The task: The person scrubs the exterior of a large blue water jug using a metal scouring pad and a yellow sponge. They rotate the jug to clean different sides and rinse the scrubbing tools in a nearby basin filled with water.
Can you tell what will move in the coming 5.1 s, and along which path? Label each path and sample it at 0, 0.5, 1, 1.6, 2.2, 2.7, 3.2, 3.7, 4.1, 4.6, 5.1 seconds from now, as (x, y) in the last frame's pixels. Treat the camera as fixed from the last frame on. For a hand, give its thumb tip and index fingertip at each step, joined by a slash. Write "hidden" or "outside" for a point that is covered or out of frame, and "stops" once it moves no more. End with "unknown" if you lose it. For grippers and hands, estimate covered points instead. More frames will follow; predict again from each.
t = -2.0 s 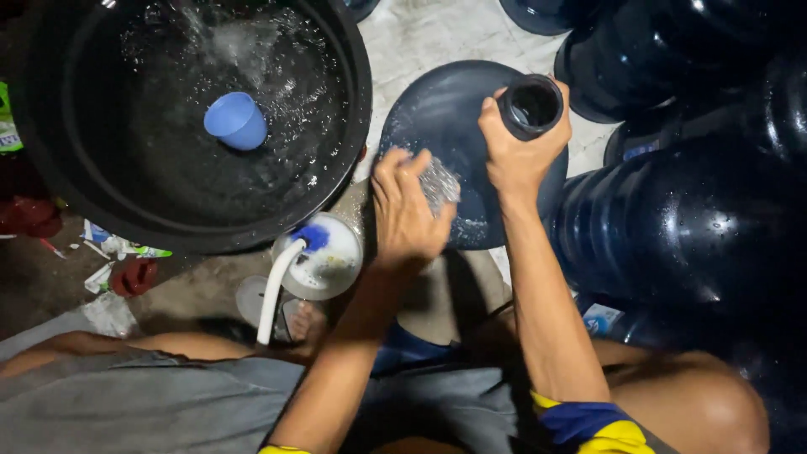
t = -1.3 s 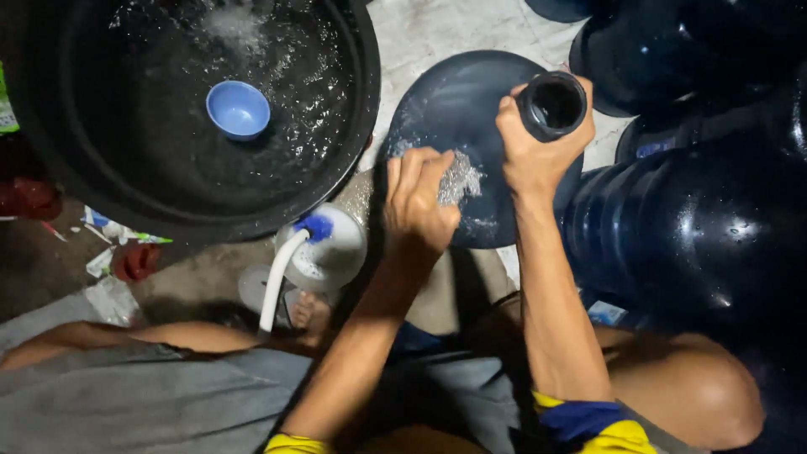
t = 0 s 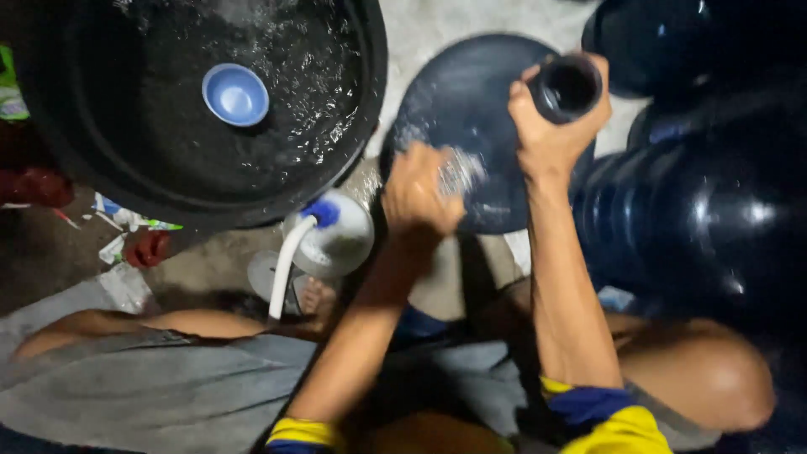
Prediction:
large blue water jug: (485, 132) (490, 138) (487, 143) (489, 138) (482, 145) (476, 135) (484, 134) (491, 143) (503, 133) (503, 128) (530, 119)
metal scouring pad: (456, 172) (452, 177) (457, 163) (449, 143) (331, 177) (233, 260) stops
brown scrub brush with white bristles: hidden hidden hidden hidden hidden hidden hidden hidden (369, 192) (424, 75) hidden
left hand: (449, 187)/(452, 186) (450, 190)/(449, 185) (444, 180)/(449, 161) (436, 137)/(437, 132) (338, 194)/(329, 186) (293, 244)/(293, 252) (362, 244)/(344, 238) (352, 258)/(335, 243) (382, 203)/(361, 178) (442, 93)/(416, 56) (479, 119)/(469, 74)
right hand: (514, 83)/(552, 71) (514, 85)/(550, 72) (515, 85)/(548, 71) (507, 84)/(543, 69) (517, 77)/(546, 68) (521, 71)/(550, 59) (517, 82)/(547, 65) (520, 77)/(545, 71) (530, 50)/(568, 40) (514, 64)/(535, 55) (518, 76)/(538, 49)

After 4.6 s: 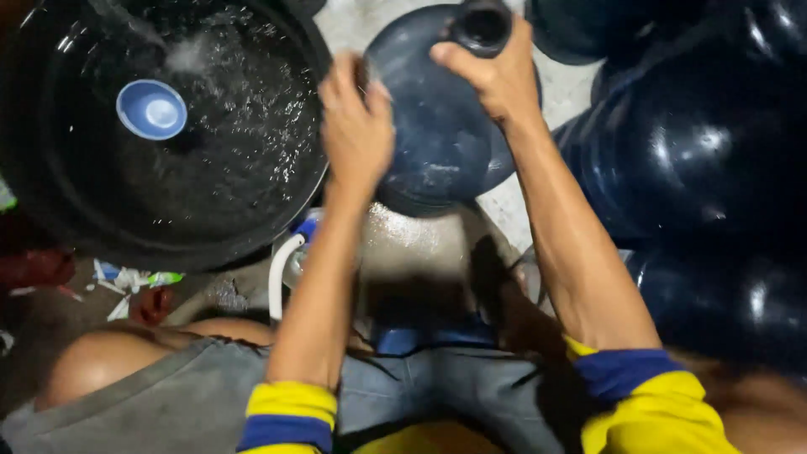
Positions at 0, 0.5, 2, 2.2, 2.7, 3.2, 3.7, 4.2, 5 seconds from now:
large blue water jug: (444, 111) (449, 110) (441, 106) (445, 111) (440, 115) (443, 103) (440, 117) (450, 106) (459, 103)
brown scrub brush with white bristles: (363, 78) hidden (508, 164) (468, 205) (468, 213) (547, 129) (526, 74) (558, 84) (526, 97)
left hand: (383, 92)/(352, 62) (421, 108)/(401, 68) (508, 48)/(494, 25) (510, 54)/(495, 27) (516, 45)/(498, 21) (521, 34)/(502, 11) (521, 49)/outside (488, 94)/(454, 34) (159, 269)/(147, 267)
right hand: (437, 49)/(456, 36) (442, 58)/(456, 29) (526, 154)/(575, 136) (515, 180)/(556, 166) (514, 185)/(545, 180) (546, 129)/(566, 103) (521, 54)/(549, 23) (515, 99)/(560, 60) (530, 110)/(528, 109)

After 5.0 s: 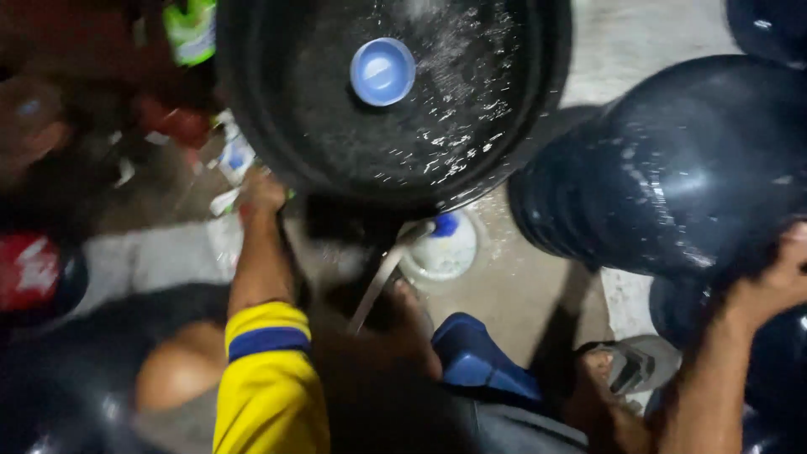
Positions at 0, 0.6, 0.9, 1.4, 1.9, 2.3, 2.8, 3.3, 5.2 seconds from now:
green dish soap packet: hidden hidden (272, 201) (335, 238) (451, 268) (444, 279) (461, 284) (470, 289) (318, 221)
left hand: (278, 177)/(268, 170) (286, 191)/(277, 189) (260, 189)/(258, 187) (313, 195)/(318, 194) (464, 248)/(447, 247) (452, 249)/(433, 252) (460, 263)/(451, 245) (467, 256)/(457, 257) (458, 256)/(458, 235)
right hand: (788, 231)/(783, 228) (800, 231)/outside (787, 231)/outside outside outside outside outside outside outside

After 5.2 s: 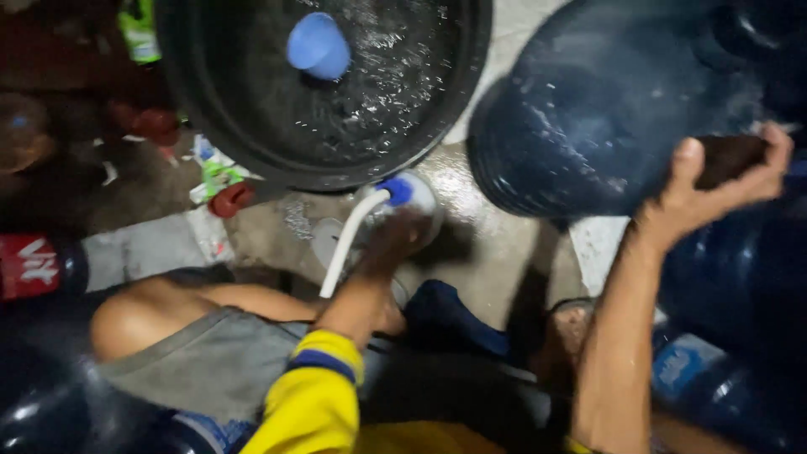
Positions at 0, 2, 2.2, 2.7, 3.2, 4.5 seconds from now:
brown scrub brush with white bristles: (729, 160) (731, 165) (732, 168) (729, 173) (731, 171) (711, 169)
left hand: (422, 224)/(419, 203) (408, 220)/(382, 203) (415, 225)/(389, 213) (427, 215)/(407, 216) (402, 223)/(406, 216) (655, 167)/(669, 118)
right hand: (691, 143)/(772, 131) (696, 154)/(777, 138) (699, 156)/(779, 140) (698, 157)/(779, 139) (696, 163)/(780, 145) (676, 156)/(762, 140)

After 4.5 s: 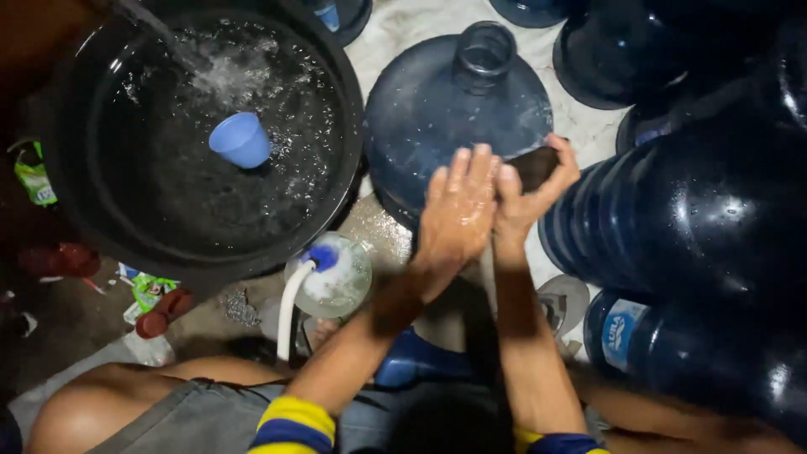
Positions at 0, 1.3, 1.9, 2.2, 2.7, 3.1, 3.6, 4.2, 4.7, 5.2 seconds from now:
yellow sponge: hidden (467, 153) (500, 196) (481, 190) (448, 180) (418, 170) (452, 180) (497, 154) (469, 159) (508, 126)
brown scrub brush with white bristles: (532, 168) (567, 184) (587, 5) (454, 9) outside (451, 196) (472, 194) (502, 196) (470, 191) (514, 151)
left hand: (493, 177)/(487, 139) (426, 103)/(497, 95) (510, 184)/(516, 157) (400, 123)/(388, 89) (438, 154)/(437, 120) (370, 143)/(432, 111) (437, 187)/(442, 150) (493, 164)/(496, 138) (506, 78)/(476, 20) (506, 78)/(493, 48)
right hand: (502, 165)/(559, 137) (589, 212)/(593, 140) (620, 33)/outside (430, 37)/outside (487, 0)/outside (428, 210)/(479, 129) (479, 218)/(481, 138) (461, 226)/(522, 141) (444, 197)/(483, 146) (496, 143)/(564, 95)

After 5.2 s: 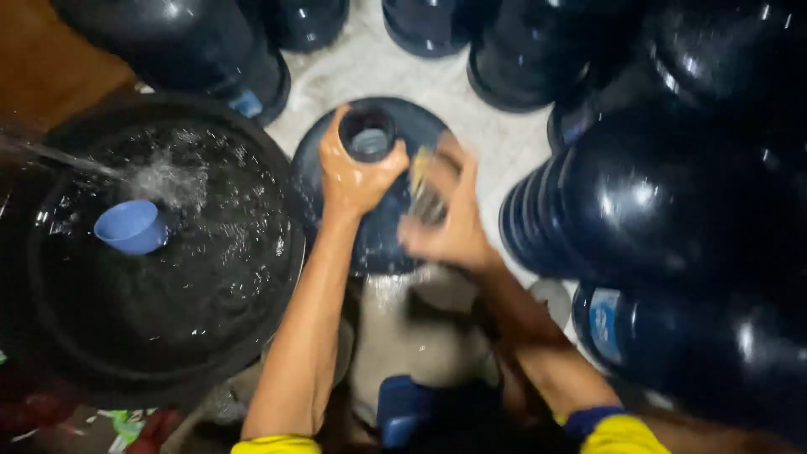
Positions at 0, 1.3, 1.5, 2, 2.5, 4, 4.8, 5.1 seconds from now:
large blue water jug: (376, 184) (383, 192) (378, 198) (370, 194) (391, 207) (408, 223) (350, 207) (350, 207)
yellow sponge: (420, 170) hidden hidden (333, 124) (339, 137) (338, 194) (324, 255) (327, 245)
brown scrub brush with white bristles: (432, 192) (397, 86) (365, 90) (313, 110) (312, 129) (319, 192) (295, 268) (296, 272)
left hand: (399, 133)/(378, 111) (340, 139)/(355, 103) (345, 92)/(345, 59) (342, 132)/(324, 79) (352, 143)/(320, 106) (341, 216)/(310, 168) (303, 265)/(264, 206) (310, 275)/(272, 216)
right hand: (414, 188)/(460, 130) (378, 88)/(382, 69) (352, 101)/(346, 59) (374, 151)/(374, 95) (380, 198)/(395, 163) (430, 209)/(448, 174) (328, 245)/(333, 228) (337, 260)/(341, 234)

